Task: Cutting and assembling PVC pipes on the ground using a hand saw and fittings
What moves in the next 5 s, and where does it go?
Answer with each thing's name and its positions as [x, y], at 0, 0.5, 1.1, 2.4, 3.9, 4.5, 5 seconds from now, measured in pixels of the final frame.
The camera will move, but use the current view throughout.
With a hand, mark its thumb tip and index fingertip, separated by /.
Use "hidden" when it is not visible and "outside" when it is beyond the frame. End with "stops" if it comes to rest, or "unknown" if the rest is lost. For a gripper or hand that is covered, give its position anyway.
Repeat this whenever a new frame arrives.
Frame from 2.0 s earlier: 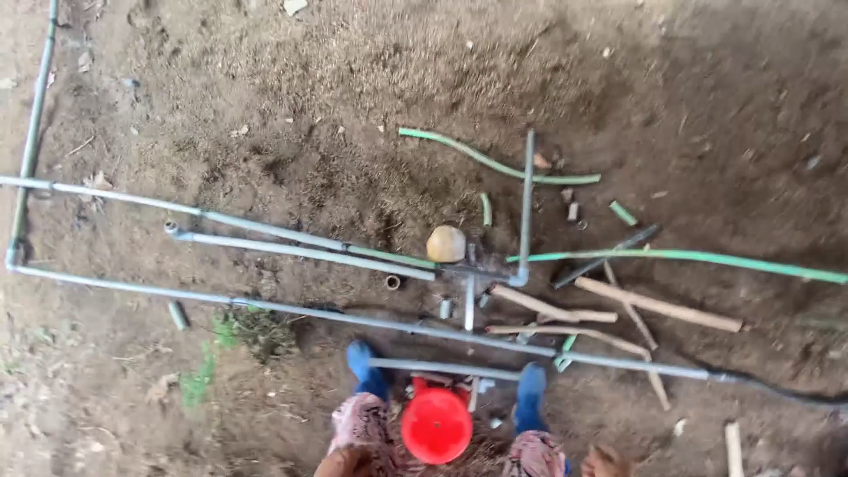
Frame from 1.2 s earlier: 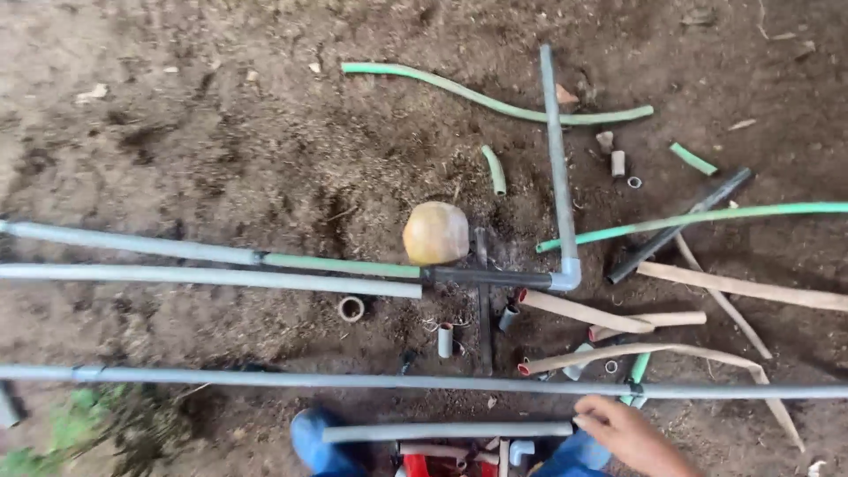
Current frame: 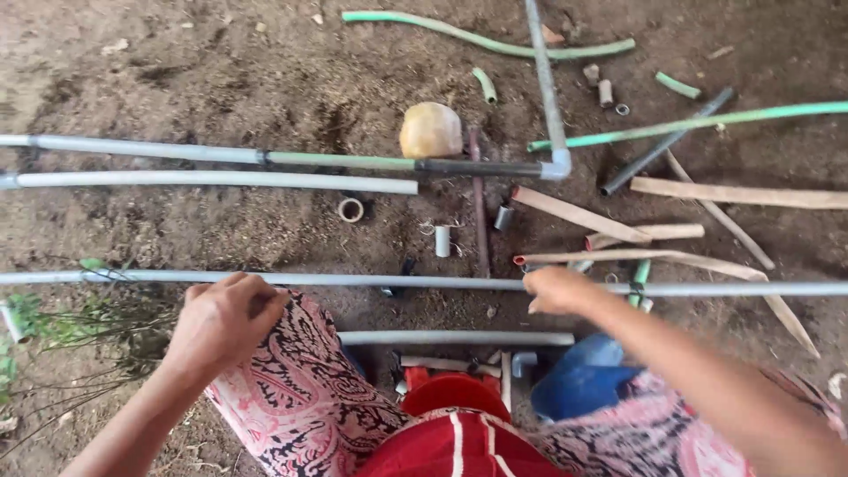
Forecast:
short light grey pipe: [454, 338] [456, 332] [434, 261] [451, 263] [472, 252] stops
hand saw blade: [478, 205] [478, 205] [478, 205] [494, 189] [541, 262] stops
left hand: [277, 304]/[271, 299] [276, 302]/[269, 300] [379, 301]/[371, 271] [368, 266]/[368, 243] [416, 246]/[425, 209] [411, 259]/[423, 222] [396, 270]/[407, 236]
right hand: [534, 312]/[534, 296] [475, 338]/[472, 323] [454, 269]/[454, 256] [485, 252]/[490, 250] [529, 353]/[531, 352] [468, 363]/[471, 344] [459, 378]/[456, 374]

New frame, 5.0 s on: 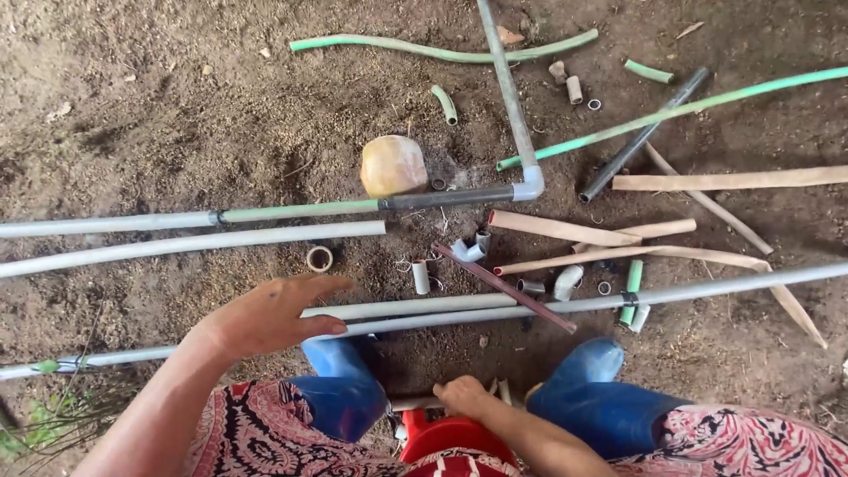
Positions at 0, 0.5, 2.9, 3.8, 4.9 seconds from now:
short thin tan pipe: [431, 401] [441, 328] [460, 287] stops
long grey, green and black pipeline: [217, 217] [217, 217] [217, 217] [235, 225] [137, 244]
dark grey pipe: [505, 80] [505, 80] [505, 80] [517, 92] [441, 106]
blue elbow fitting: [530, 186] [530, 186] [530, 186] [567, 180] [454, 227]
right hand: [450, 401]/[447, 397] [460, 340]/[452, 333] unknown

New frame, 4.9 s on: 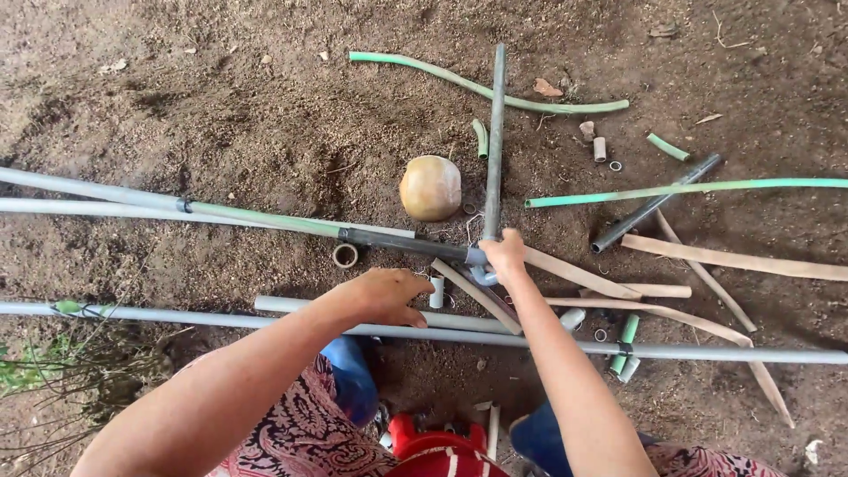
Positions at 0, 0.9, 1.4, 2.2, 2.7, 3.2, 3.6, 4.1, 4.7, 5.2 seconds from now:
long grey, green and black pipeline: [184, 205] [151, 237] [142, 244] [143, 251] [151, 249] [150, 245] [162, 246] [176, 251] [167, 243] [191, 230]
dark grey pipe: [496, 143] [491, 123] [489, 136] [487, 122] [491, 122] [539, 125] [652, 157] [768, 159] [727, 322] [689, 290]
blue elbow fitting: [480, 256] [466, 276] [474, 267] [477, 275] [479, 277] [497, 276] [579, 301] [629, 308] [752, 309] outside
left hand: [424, 326]/[430, 292] [445, 295]/[434, 269] [440, 282]/[431, 267] [442, 287]/[433, 273] [437, 286]/[432, 270] [436, 276]/[435, 268] [440, 280]/[433, 261] [444, 285]/[436, 265] [441, 269]/[430, 259] [431, 259]/[432, 243]
right hand: [482, 242]/[504, 233] [460, 252]/[480, 239] [464, 235]/[475, 230] [466, 233]/[478, 225] [463, 232]/[479, 227] [492, 228]/[506, 225] [575, 254]/[592, 258] [652, 248]/[674, 253] [646, 296]/[637, 280] [602, 279]/[589, 266]

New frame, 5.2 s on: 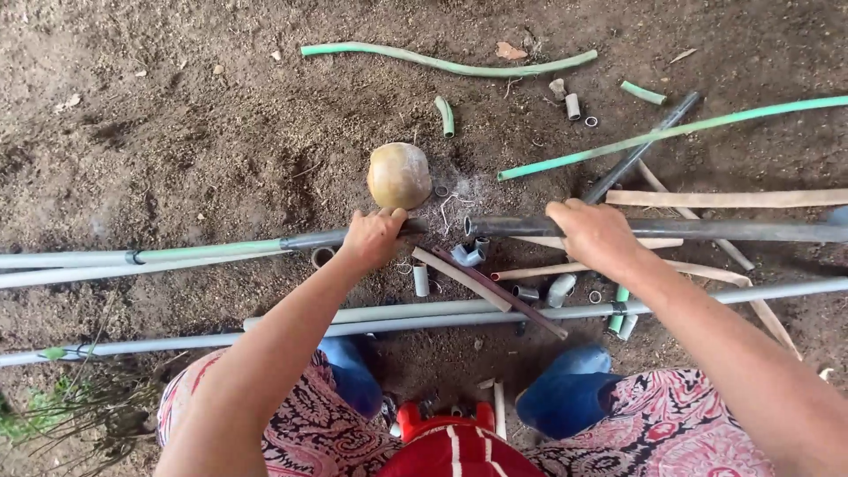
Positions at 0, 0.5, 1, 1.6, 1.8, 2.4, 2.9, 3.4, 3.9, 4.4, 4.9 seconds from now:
long grey, green and black pipeline: [134, 257] [142, 246] [135, 241] [146, 243] stops
dark grey pipe: [656, 229] [659, 217] [618, 205] [556, 158] [551, 170] [585, 215] [627, 238] [604, 215] [619, 224] [618, 215] [500, 226]
blue elbow fitting: [839, 223] outside [786, 171] [819, 122] [778, 147] [791, 171] outside outside outside outside [839, 214]
left hand: [399, 239]/[397, 222] [420, 225]/[416, 207] [430, 247]/[427, 225] [350, 176]/[340, 161] [357, 174]/[347, 166] [405, 259]/[388, 249] [421, 312]/[405, 306] [407, 244]/[398, 234] [421, 267]/[404, 262] [418, 240]/[406, 231] [364, 242]/[362, 228]
right hand: [570, 232]/[555, 221] [553, 220]/[538, 223] [494, 223]/[488, 206] [819, 135]/[800, 128] outside/[808, 124] [826, 129]/[822, 140] outside [842, 132]/outside outside outside [805, 203]/[814, 205]

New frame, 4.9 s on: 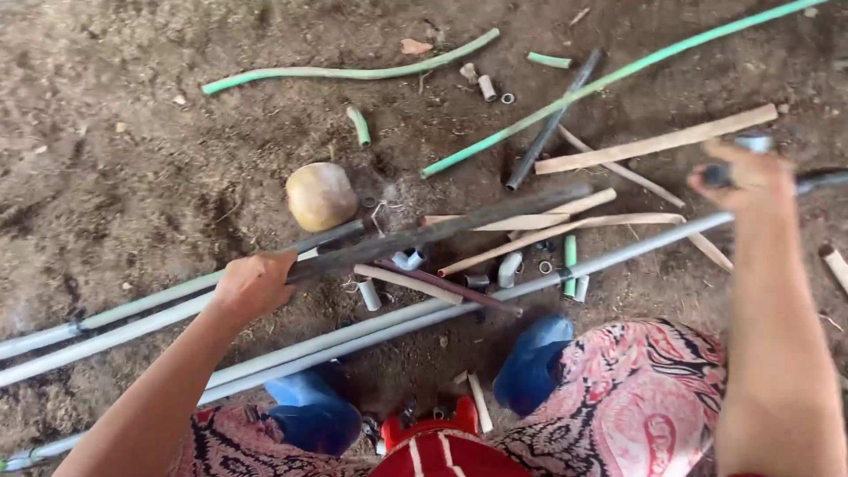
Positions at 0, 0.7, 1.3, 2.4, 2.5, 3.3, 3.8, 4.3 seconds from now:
short thin tan pipe: [409, 282] [409, 282] [409, 282] [410, 290] [408, 285] [340, 277] [360, 297] [365, 281]
dark grey pipe: [424, 236] [481, 206] [607, 184] [561, 239] stops
blue elbow fitting: [751, 146] [591, 256] stops
left hand: [288, 285]/[283, 271] [386, 275]/[368, 262] [329, 283]/[324, 258] [267, 306]/[258, 287] [267, 304]/[258, 286] [319, 280]/[321, 278] [307, 292]/[296, 286] [376, 313]/[360, 304]
right hand: [711, 145]/[721, 145] [588, 185]/[593, 161] [561, 189]/[565, 206] [439, 307]/[434, 288] [439, 304]/[436, 287] [386, 308]/[389, 299] [486, 332]/[493, 312] [483, 323]/[488, 310]

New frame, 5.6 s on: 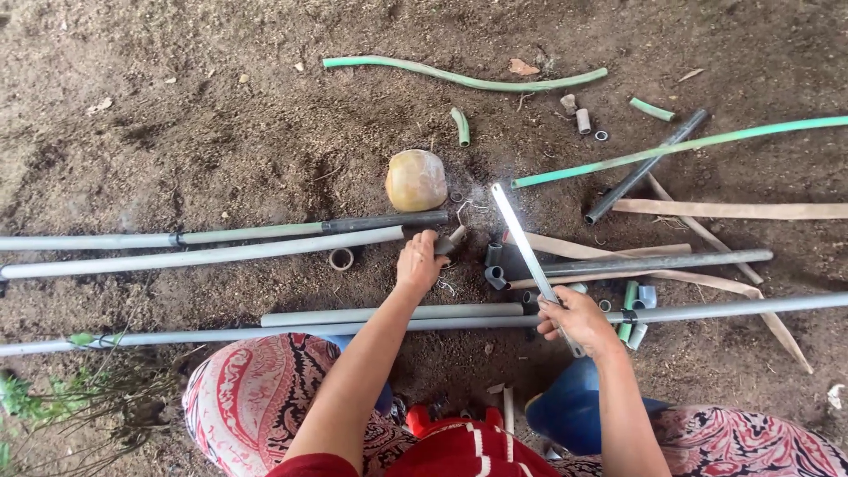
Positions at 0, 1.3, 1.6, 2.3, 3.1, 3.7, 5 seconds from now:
hand saw blade: [535, 268] [415, 169] [311, 215] [441, 212] [423, 218] [461, 231] [529, 184]
long white pipe with elbow end: [201, 257] [195, 247] [187, 255] [184, 247] [178, 249] [161, 252] [217, 226]
round yellowish stone: [416, 180] [416, 180] [416, 180] [416, 180] [416, 180] [416, 180] [435, 184]
left hand: [445, 261]/[433, 241] [327, 214]/[311, 220] [326, 213]/[303, 224] [334, 223]/[324, 237] [331, 225]/[317, 240] [332, 209]/[316, 208] [457, 190]/[440, 151]
right hand: [542, 302]/[544, 298] [460, 203]/[462, 205] [416, 232]/[414, 221] [487, 271]/[481, 264] [471, 257]/[468, 249] [487, 257]/[508, 240] [507, 296]/[514, 276]

